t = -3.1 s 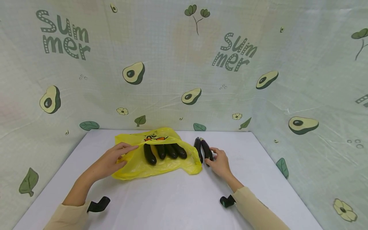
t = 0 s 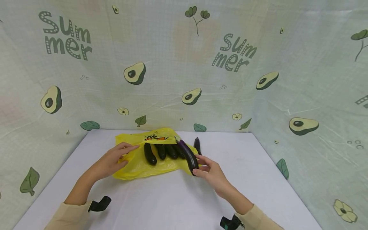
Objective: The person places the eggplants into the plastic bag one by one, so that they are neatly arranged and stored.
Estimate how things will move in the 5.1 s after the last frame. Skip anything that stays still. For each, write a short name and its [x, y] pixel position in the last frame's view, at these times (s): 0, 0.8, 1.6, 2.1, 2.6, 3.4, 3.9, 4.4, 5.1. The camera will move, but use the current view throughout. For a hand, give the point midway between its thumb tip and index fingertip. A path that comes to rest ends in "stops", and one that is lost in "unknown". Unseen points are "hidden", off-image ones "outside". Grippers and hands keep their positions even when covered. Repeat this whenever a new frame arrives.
dark purple eggplant: [189, 156] [172, 164] [152, 161] [149, 161] [147, 160] [146, 159] stops
right hand: [195, 165] [178, 174] [154, 170] [150, 169] [148, 165] stops

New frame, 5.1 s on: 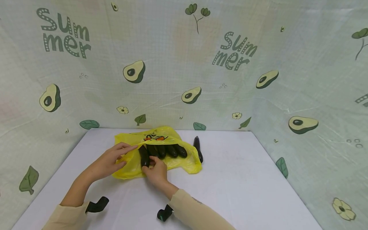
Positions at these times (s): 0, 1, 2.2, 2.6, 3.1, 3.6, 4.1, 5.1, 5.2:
right hand: [145, 165] [145, 163] [145, 162] [147, 164] [168, 159] [195, 151] [204, 152] [203, 155] [204, 155]

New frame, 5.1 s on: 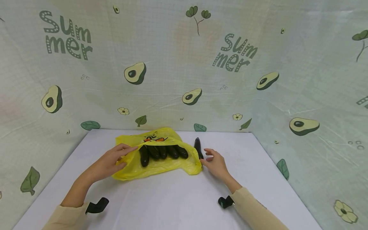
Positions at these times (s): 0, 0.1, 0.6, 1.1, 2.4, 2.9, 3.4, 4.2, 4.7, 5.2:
dark purple eggplant: [198, 149] [199, 150] [200, 150] [200, 149] [198, 149] [198, 149] [199, 150] [201, 150] [194, 152] [185, 160]
right hand: [204, 157] [204, 157] [203, 158] [202, 156] [203, 155] [203, 157] [204, 157] [209, 159] [203, 161] [194, 169]

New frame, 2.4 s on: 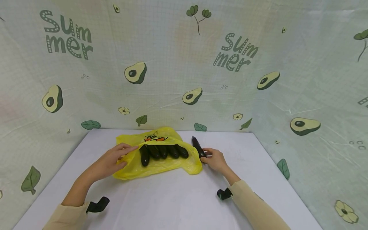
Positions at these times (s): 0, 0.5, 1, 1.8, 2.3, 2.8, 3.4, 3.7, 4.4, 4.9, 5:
dark purple eggplant: [198, 148] [198, 149] [199, 150] [202, 150] [195, 152] [185, 159] [171, 166] [164, 167] [150, 167] [144, 166] [143, 166]
right hand: [203, 155] [204, 156] [205, 157] [210, 159] [203, 161] [195, 168] [180, 174] [172, 176] [156, 176] [149, 175] [148, 175]

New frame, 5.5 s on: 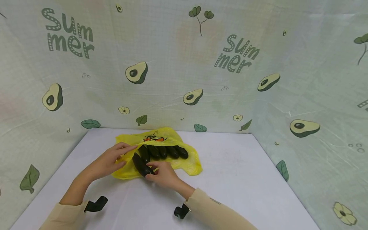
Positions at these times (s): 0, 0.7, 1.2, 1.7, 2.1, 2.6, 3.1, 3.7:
dark purple eggplant: [141, 166] [139, 164] [138, 165] [136, 163] stops
right hand: [145, 174] [141, 172] [142, 172] [140, 172] [138, 170] [137, 169] stops

